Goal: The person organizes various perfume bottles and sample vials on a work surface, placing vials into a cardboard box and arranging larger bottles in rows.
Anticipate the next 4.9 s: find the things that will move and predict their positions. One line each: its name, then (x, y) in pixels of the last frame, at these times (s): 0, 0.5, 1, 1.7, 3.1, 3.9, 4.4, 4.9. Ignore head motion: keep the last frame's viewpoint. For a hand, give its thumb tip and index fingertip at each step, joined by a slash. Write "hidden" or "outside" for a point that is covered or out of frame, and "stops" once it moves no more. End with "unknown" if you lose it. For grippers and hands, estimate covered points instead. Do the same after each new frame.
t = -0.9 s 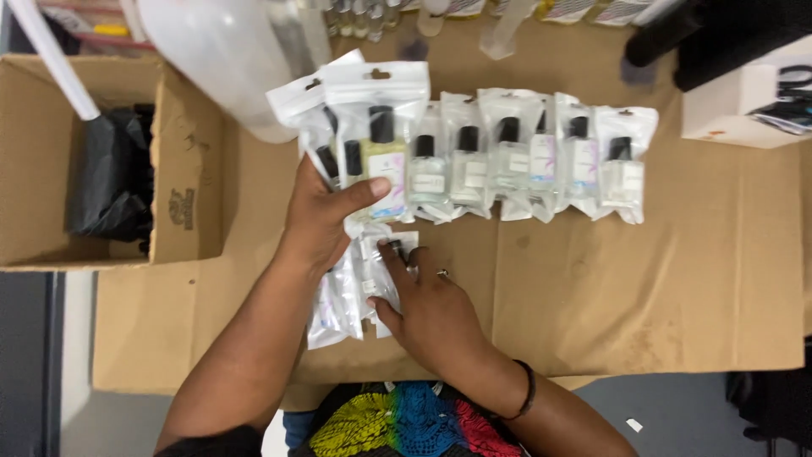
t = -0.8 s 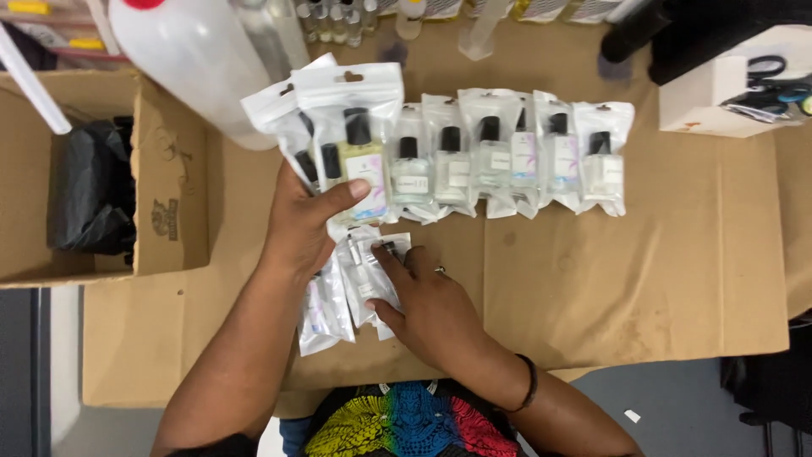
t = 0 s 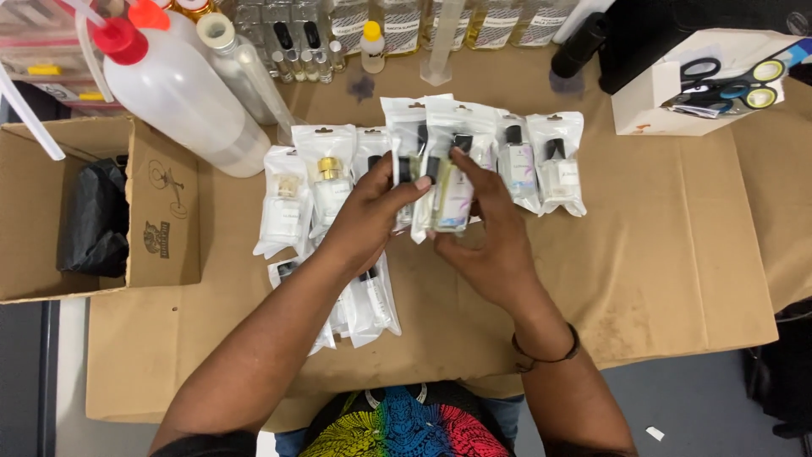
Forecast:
pouch with yellow perfume, colorful label: (457, 171) (547, 153) (532, 154) stops
pouch with yellow perfume, white label: (407, 155) (488, 158) stops
pouch with black-capped vial, colorful label: (292, 279) (292, 279) (292, 279) (299, 306) (303, 275) (266, 175) (357, 178) (355, 177)
pouch with black-capped vial, white label: (372, 298) (372, 298) (372, 298) (359, 294) (400, 265) (415, 222) (404, 168) (406, 173)
pouch with slim clear vial: (340, 308) (340, 308) (340, 308) (324, 292) (345, 274) (301, 204) (248, 204) (248, 204)
left hand: (434, 179)/(428, 147) (486, 144)/(470, 136) (479, 160)/(460, 106) (327, 324)/(299, 291) (328, 288)/(290, 219) (311, 184)/(235, 110) (357, 157)/(340, 119) (375, 200)/(372, 167)
right hand: (433, 231)/(455, 150) (524, 203)/(537, 132) (530, 202)/(531, 152) (345, 321)/(348, 279) (391, 284)/(409, 221) (398, 241)/(429, 187) (399, 164)/(418, 145) (415, 187)/(415, 168)

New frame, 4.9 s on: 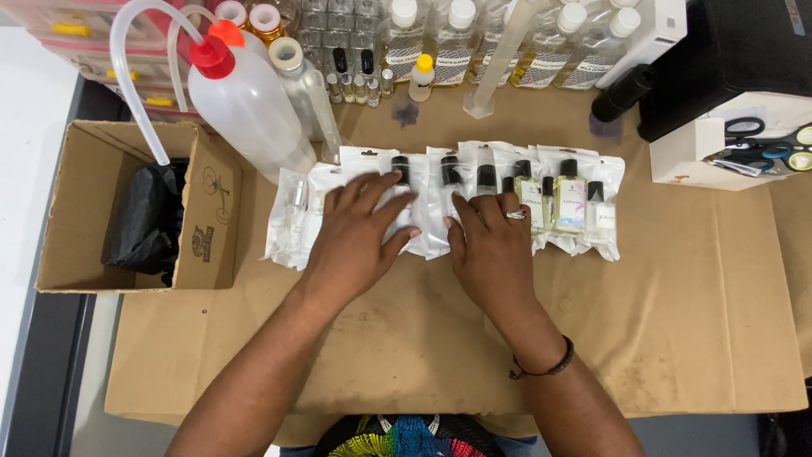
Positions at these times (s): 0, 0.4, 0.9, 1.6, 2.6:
pouch with yellow perfume, colorful label: (567, 199) (567, 199) (567, 199) (567, 199) (536, 189)
pouch with yellow perfume, white label: (528, 198) (528, 198) (523, 201) (478, 196) (429, 206)
left hand: (413, 225)/(413, 194) (413, 238)/(407, 196) (461, 263)/(476, 203) (459, 263)/(450, 152) (437, 249)/(426, 175)
right hand: (453, 217)/(455, 198) (512, 227)/(514, 202) (497, 240)/(537, 190) (475, 235)/(480, 199) (530, 216)/(548, 190)

